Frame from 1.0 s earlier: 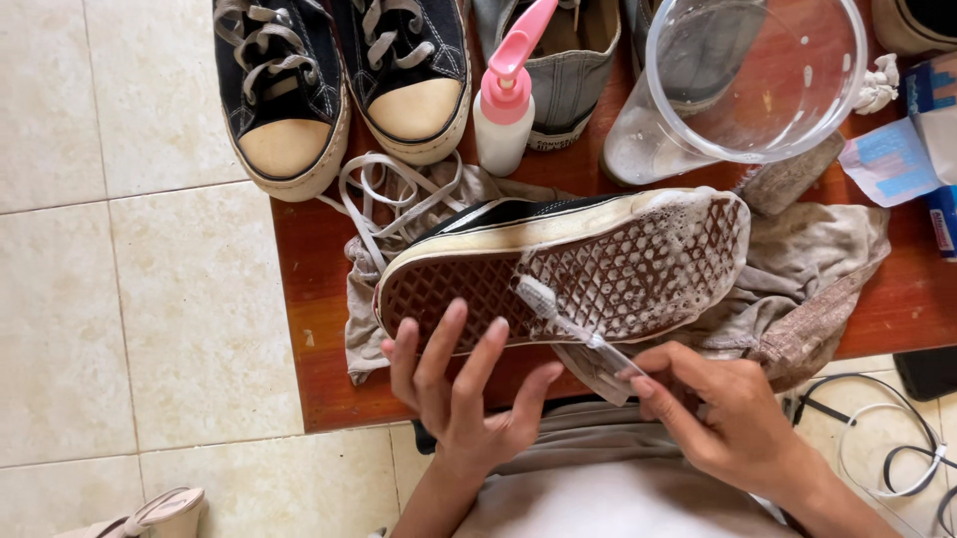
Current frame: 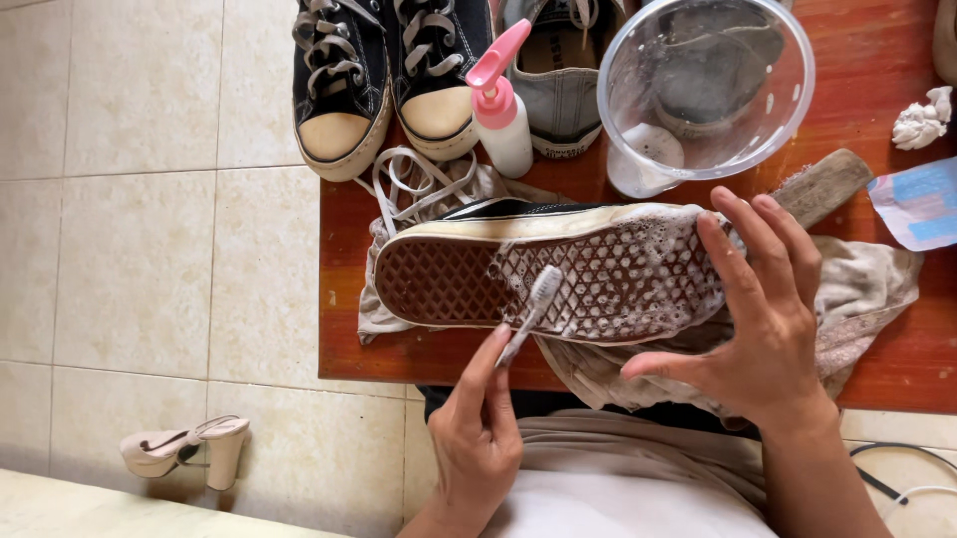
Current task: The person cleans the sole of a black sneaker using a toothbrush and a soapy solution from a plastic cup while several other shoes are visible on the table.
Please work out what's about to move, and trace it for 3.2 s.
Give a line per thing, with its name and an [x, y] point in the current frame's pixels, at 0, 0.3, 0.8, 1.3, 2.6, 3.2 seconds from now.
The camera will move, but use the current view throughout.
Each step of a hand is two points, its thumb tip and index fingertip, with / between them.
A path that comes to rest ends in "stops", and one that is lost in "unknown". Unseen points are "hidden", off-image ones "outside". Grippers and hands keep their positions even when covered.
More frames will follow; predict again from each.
white toothbrush: [528, 318] [524, 317] [557, 332] [463, 297] [510, 335] [543, 354]
left hand: [506, 377]/[502, 338] [477, 366]/[494, 342] [504, 385]/[526, 348] [435, 367]/[439, 332] [473, 408]/[481, 368] [499, 418]/[514, 376]
right hand: [615, 370]/[709, 223] [619, 351]/[696, 214] [626, 334]/[696, 215] [625, 338]/[696, 216] stops

